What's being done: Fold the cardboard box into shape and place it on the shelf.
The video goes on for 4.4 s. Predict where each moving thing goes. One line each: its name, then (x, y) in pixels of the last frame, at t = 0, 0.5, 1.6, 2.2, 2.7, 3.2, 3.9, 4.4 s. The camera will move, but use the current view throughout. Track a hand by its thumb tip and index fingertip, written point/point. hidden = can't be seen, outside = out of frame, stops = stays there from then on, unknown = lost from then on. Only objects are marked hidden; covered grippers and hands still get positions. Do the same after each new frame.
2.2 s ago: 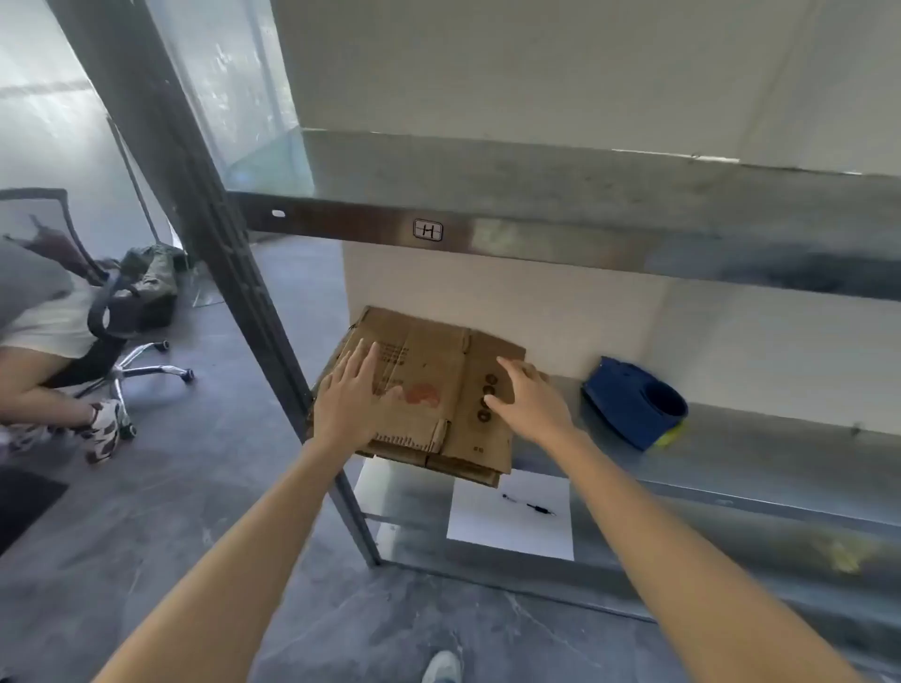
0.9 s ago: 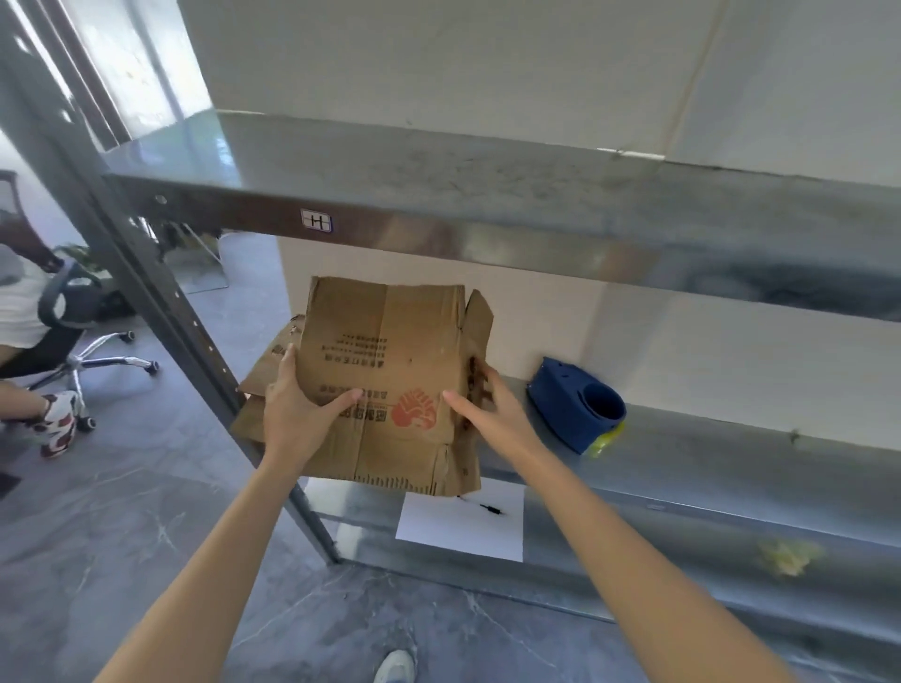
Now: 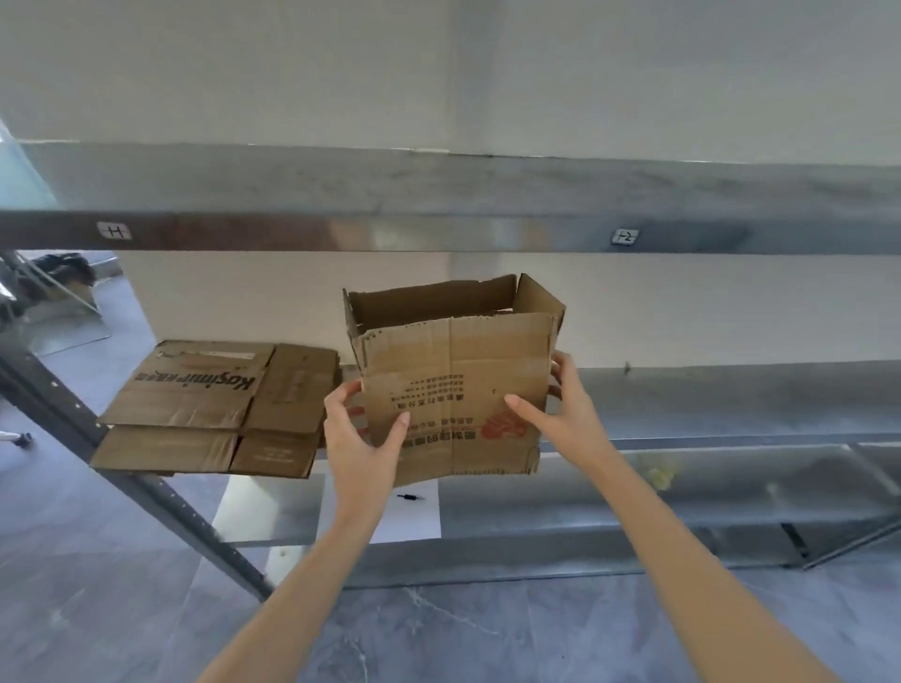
small cardboard box with red logo: (453, 380) (599, 357) (586, 359) (583, 357) (582, 355) (588, 354) (576, 369) (569, 367)
left hand: (407, 414)/(361, 383) (549, 385)/(525, 348) (537, 337)/(523, 295) (553, 358)/(527, 297) (552, 352)/(521, 293) (575, 341)/(545, 295) (531, 346)/(522, 304) (521, 348)/(522, 327)
right hand: (503, 394)/(535, 348) (635, 372)/(660, 339) (641, 317)/(638, 299) (614, 329)/(639, 283) (613, 329)/(631, 285) (627, 320)/(634, 287) (625, 342)/(632, 301) (619, 340)/(614, 317)

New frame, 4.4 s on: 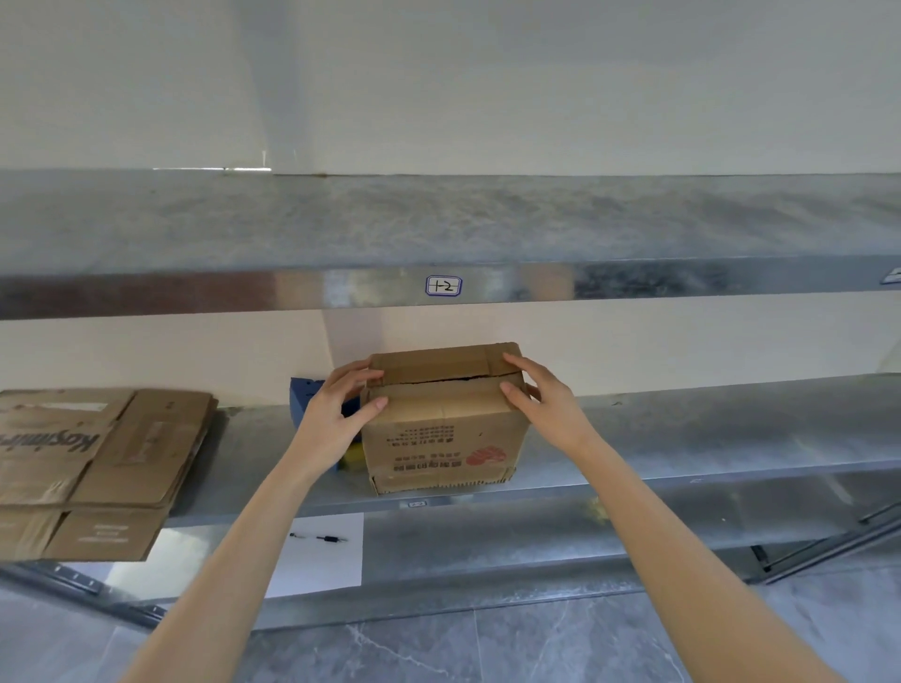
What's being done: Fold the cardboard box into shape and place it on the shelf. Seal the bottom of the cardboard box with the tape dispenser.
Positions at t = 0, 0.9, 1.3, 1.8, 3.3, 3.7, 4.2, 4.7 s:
small cardboard box with red logo: (443, 420) (456, 411) (494, 404) (449, 414) (470, 428) (471, 428) (464, 427) (461, 425)
blue tape dispenser: (307, 403) (307, 403) (307, 403) (307, 403) (307, 403) (307, 403) (307, 403) (294, 417)
left hand: (384, 400)/(387, 374) (396, 389)/(392, 366) (440, 380)/(435, 355) (394, 388)/(391, 366) (418, 418)/(413, 398) (417, 419)/(412, 398) (364, 424)/(351, 392) (254, 450)/(246, 410)
right hand: (504, 385)/(503, 355) (496, 384)/(509, 349) (544, 374)/(554, 343) (502, 382)/(509, 355) (524, 406)/(525, 381) (520, 406)/(524, 381) (485, 377)/(481, 364) (306, 425)/(317, 388)

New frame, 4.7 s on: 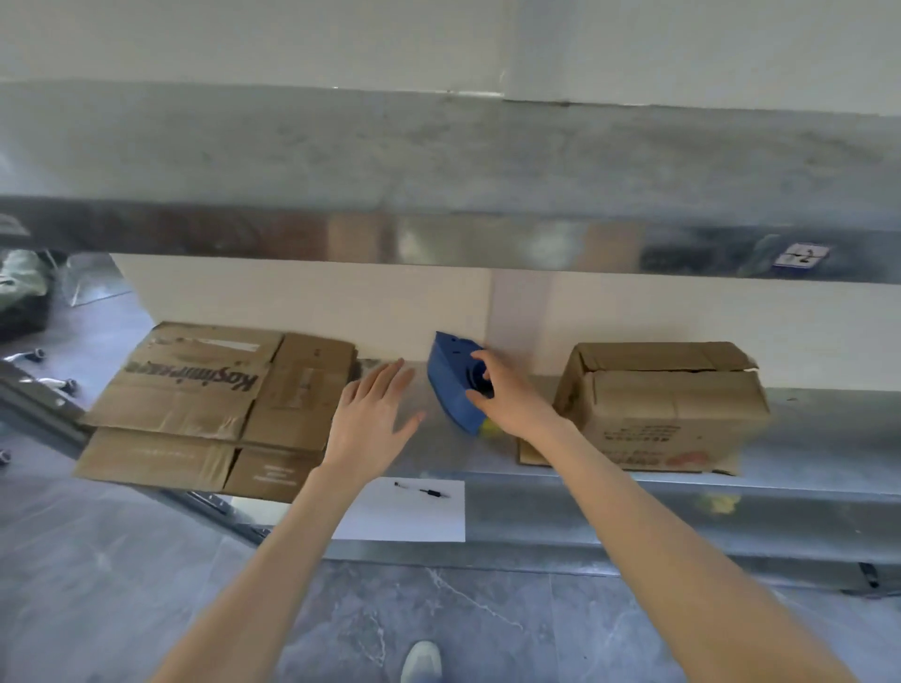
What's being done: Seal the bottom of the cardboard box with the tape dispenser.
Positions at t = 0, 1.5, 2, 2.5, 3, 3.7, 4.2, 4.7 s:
small cardboard box with red logo: (659, 406) (659, 406) (659, 406) (650, 417) (520, 404) (500, 406) stops
blue tape dispenser: (460, 382) (466, 358) (629, 338) (730, 373) (567, 364) (527, 341) (530, 365) (531, 362)
left hand: (420, 412)/(407, 368) (409, 409)/(413, 381) (587, 435)/(550, 354) (612, 435)/(588, 344) (475, 423)/(467, 340) (446, 339)/(455, 304) (473, 346)/(504, 334) (483, 337)/(511, 333)
right hand: (468, 390)/(474, 351) (458, 373)/(465, 312) (613, 363)/(603, 279) (698, 398)/(695, 326) (559, 386)/(543, 323) (538, 379)/(521, 311) (545, 410)/(518, 341) (545, 403)/(522, 331)

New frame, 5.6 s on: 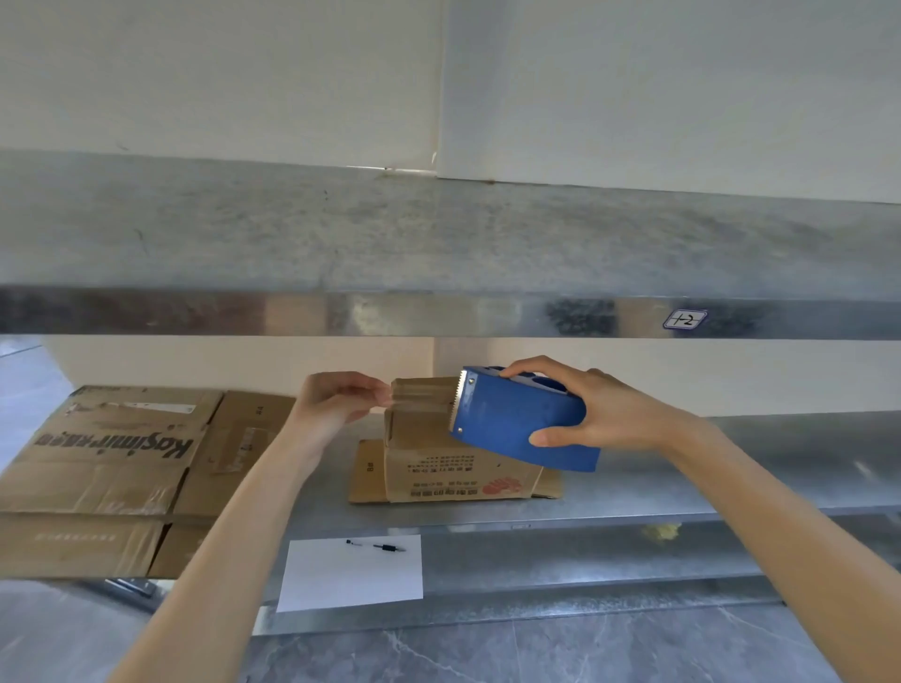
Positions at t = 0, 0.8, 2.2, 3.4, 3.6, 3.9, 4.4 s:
blue tape dispenser: (524, 417) (563, 424) (538, 411) (535, 413) (534, 414) (531, 416) (544, 425)
left hand: (376, 402)/(387, 391) (405, 433)/(405, 404) (383, 416)/(389, 419) (388, 416)/(386, 389) (455, 462)/(412, 391) (469, 473)/(443, 381) (465, 480)/(449, 391)
right hand: (529, 434)/(505, 373) (555, 430)/(542, 373) (512, 406)/(494, 383) (511, 409)/(493, 385) (510, 410)/(493, 384) (509, 412)/(491, 383) (525, 420)/(506, 390)

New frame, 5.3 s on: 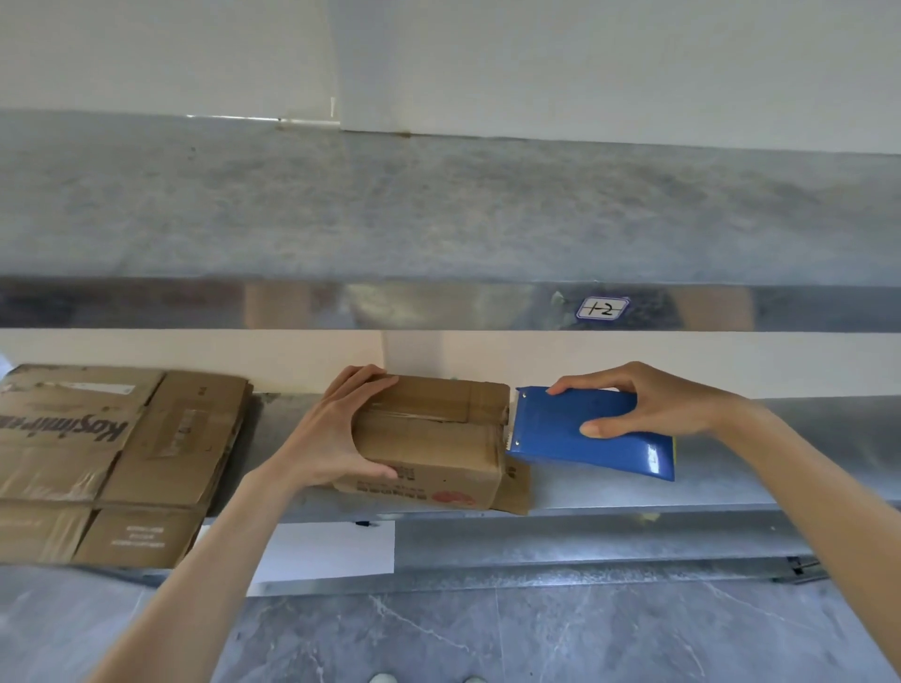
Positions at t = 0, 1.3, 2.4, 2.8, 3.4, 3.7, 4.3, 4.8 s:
small cardboard box with red logo: (428, 442) (428, 442) (397, 435) (401, 434) (401, 435) (389, 437) stops
blue tape dispenser: (590, 430) (566, 443) (569, 436) (573, 439) stops
left hand: (399, 477)/(399, 376) (400, 474)/(397, 375) (380, 472)/(362, 373) (382, 469)/(364, 372) (384, 470)/(363, 373) (385, 474)/(364, 373) (377, 431)/(338, 354) (368, 405)/(339, 374)
right hand: (579, 428)/(548, 391) (530, 437)/(515, 404) (548, 442)/(555, 399) (554, 448)/(581, 404) (556, 396)/(566, 372) (411, 393)/(424, 363) (411, 399)/(475, 340) (413, 403)/(456, 369)

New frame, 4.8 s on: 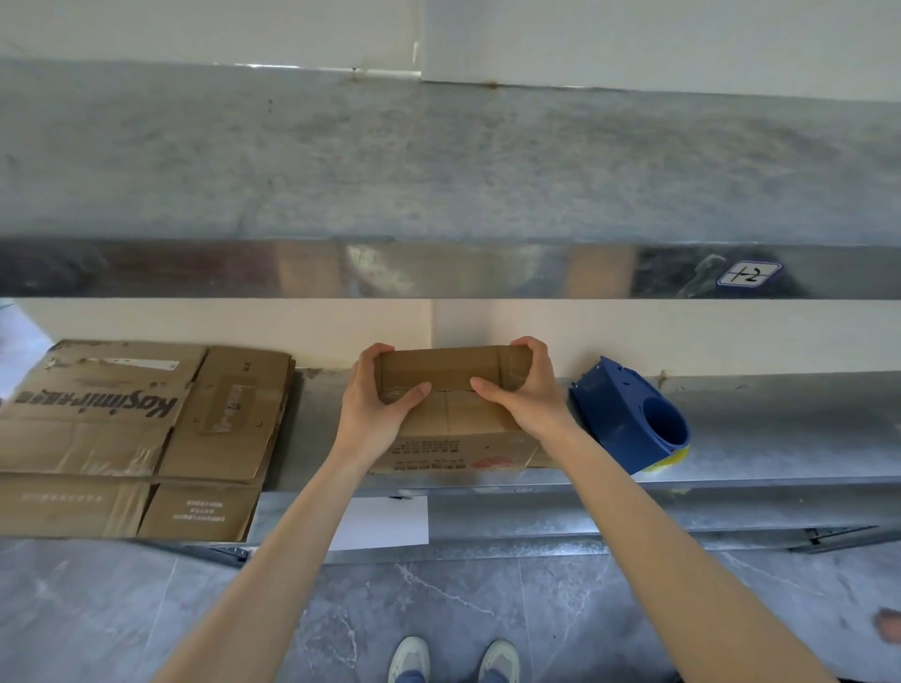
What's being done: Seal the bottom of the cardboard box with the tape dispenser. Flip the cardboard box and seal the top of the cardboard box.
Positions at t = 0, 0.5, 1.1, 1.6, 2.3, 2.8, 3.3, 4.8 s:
small cardboard box with red logo: (453, 410) (452, 410) (453, 411) (449, 404) (448, 404) (472, 410) (493, 427) (489, 421)
blue tape dispenser: (629, 417) (629, 417) (629, 417) (629, 417) (629, 417) (629, 417) (637, 416) (653, 398)
left hand: (426, 381)/(394, 349) (411, 382)/(376, 335) (416, 379)/(386, 350) (409, 383)/(369, 350) (410, 384)/(387, 346) (451, 392)/(409, 358) (492, 434)/(443, 390) (543, 400)/(542, 366)
right hand: (471, 378)/(511, 343) (492, 371)/(527, 330) (485, 369)/(514, 347) (514, 351)/(516, 334) (500, 363)/(502, 348) (595, 376)/(577, 348) (608, 431)/(611, 371) (642, 417)/(632, 350)

